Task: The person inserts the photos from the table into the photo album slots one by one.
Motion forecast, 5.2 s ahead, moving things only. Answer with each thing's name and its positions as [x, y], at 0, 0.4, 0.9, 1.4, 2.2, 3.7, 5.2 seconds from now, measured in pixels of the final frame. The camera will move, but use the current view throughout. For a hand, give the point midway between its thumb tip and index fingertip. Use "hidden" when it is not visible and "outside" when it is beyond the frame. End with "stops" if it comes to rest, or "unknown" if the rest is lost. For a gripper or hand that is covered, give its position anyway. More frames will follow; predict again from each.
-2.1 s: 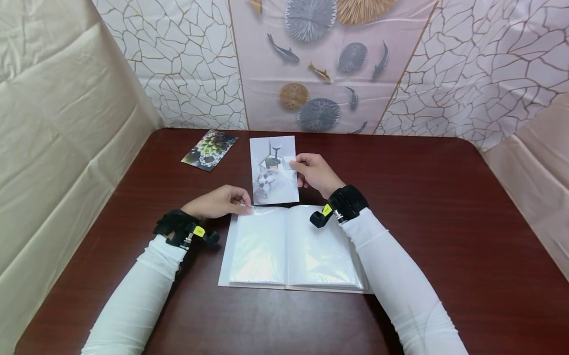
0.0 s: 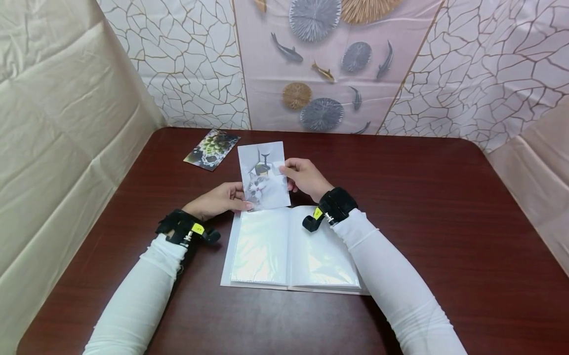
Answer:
pale gray still-life photo: [264, 176] [263, 179] [269, 185] [268, 185] [270, 187] [265, 209] [263, 232]
right hand: [285, 171] [286, 177] [292, 188] [286, 156] [287, 165] [279, 185] [281, 203]

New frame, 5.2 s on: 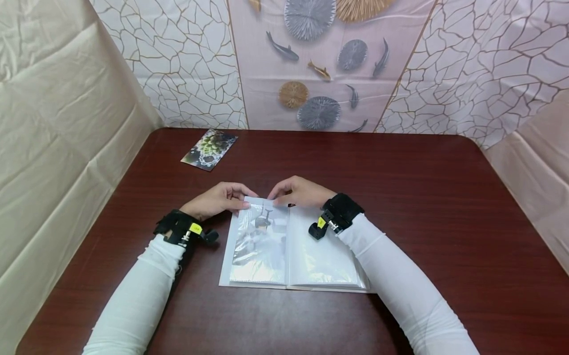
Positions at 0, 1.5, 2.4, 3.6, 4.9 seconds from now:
pale gray still-life photo: [260, 232] [260, 247] stops
green succulent photo: [209, 149] [209, 149] [208, 150] [238, 158] [264, 175]
left hand: [259, 201] [238, 176] [199, 158] [224, 159] [250, 166]
right hand: [278, 202] [300, 210] [321, 210] stops

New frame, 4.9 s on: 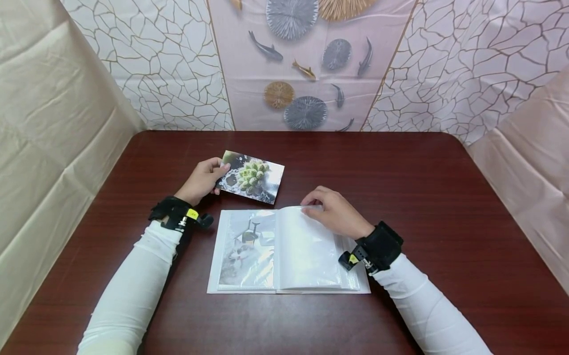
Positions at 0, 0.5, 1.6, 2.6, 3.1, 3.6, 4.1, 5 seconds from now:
green succulent photo: [250, 177] [249, 177] [271, 181] [280, 172] [284, 175] [294, 176] [295, 171] [298, 173]
left hand: [237, 168] [236, 167] [253, 168] [271, 148] [277, 149] [282, 173] [284, 178] [288, 177]
right hand: [309, 208] [309, 204] [316, 198] [314, 196] [315, 197] [320, 194] [322, 183] [320, 190]

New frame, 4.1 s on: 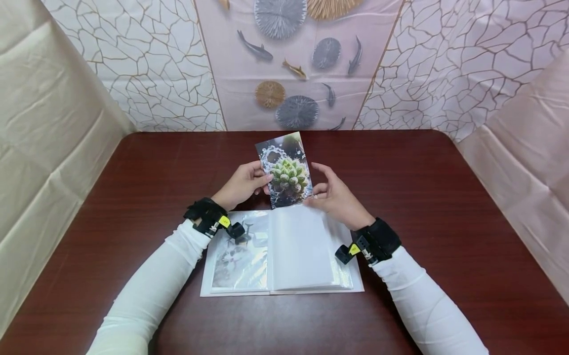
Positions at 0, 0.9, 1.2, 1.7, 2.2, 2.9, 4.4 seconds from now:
green succulent photo: [286, 171] [290, 173] [291, 174] [290, 178] [289, 176] [291, 184] [294, 203]
left hand: [276, 178] [280, 177] [281, 177] [278, 164] [277, 160] [280, 165] [286, 179]

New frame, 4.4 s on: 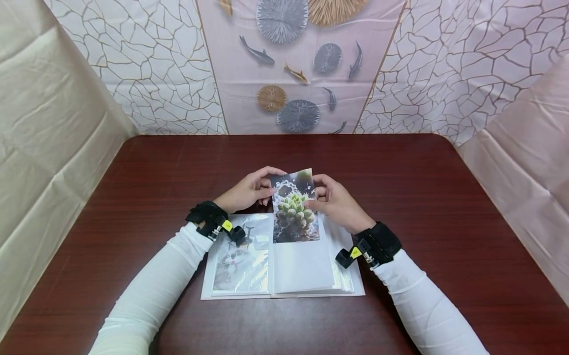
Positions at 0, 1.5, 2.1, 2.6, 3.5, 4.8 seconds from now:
pale gray still-life photo: [243, 254] [243, 254] [243, 254] [243, 254] [243, 254] [263, 243]
green succulent photo: [295, 206] [298, 228] [300, 237] [301, 248] stops
left hand: [287, 182] [289, 198] [291, 204] [293, 209] [240, 211] [268, 191]
right hand: [313, 190] [310, 197] [310, 201] [310, 205] [305, 218] [304, 215]

